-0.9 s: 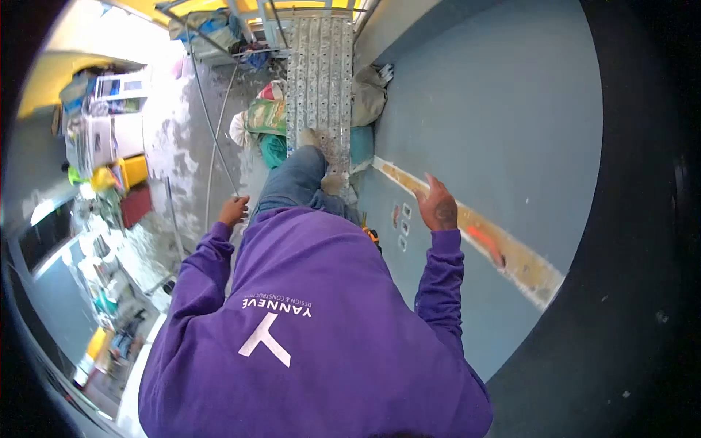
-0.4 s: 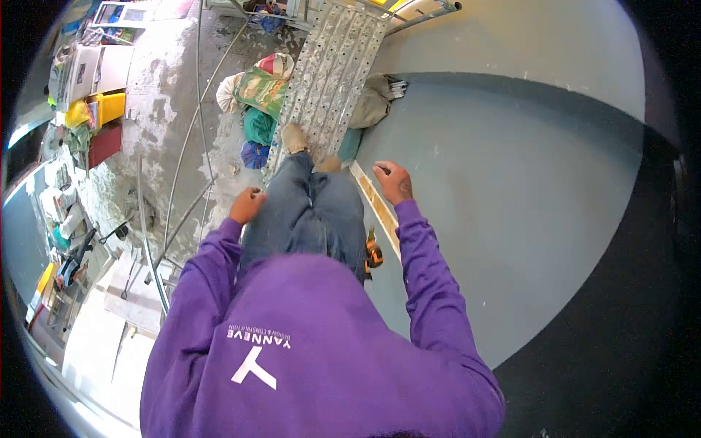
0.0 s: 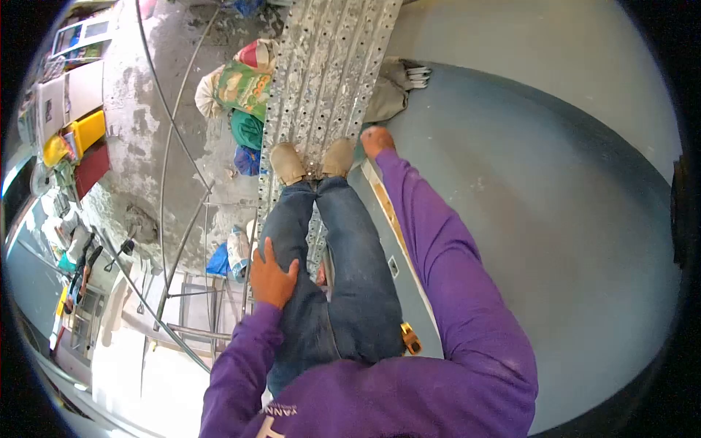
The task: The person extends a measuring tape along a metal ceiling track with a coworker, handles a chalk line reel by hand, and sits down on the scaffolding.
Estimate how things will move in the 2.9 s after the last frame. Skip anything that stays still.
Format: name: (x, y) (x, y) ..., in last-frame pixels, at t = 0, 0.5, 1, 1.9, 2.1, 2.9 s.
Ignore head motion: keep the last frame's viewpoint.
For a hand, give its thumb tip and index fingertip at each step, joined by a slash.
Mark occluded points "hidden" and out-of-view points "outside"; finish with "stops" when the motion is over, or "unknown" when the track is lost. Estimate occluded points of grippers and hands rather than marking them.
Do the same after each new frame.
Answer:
small metal screw: hidden hidden (356, 88) (187, 411) outside (358, 420)
left hand: (294, 263)/(265, 239) (274, 250)/(249, 229) (269, 245)/(242, 228) (209, 418)/(198, 391) outside (353, 423)/(353, 418)
right hand: (361, 134)/(364, 134) (352, 92)/(356, 94) (352, 87)/(356, 89) (188, 421)/(188, 409) outside (294, 420)/(278, 411)

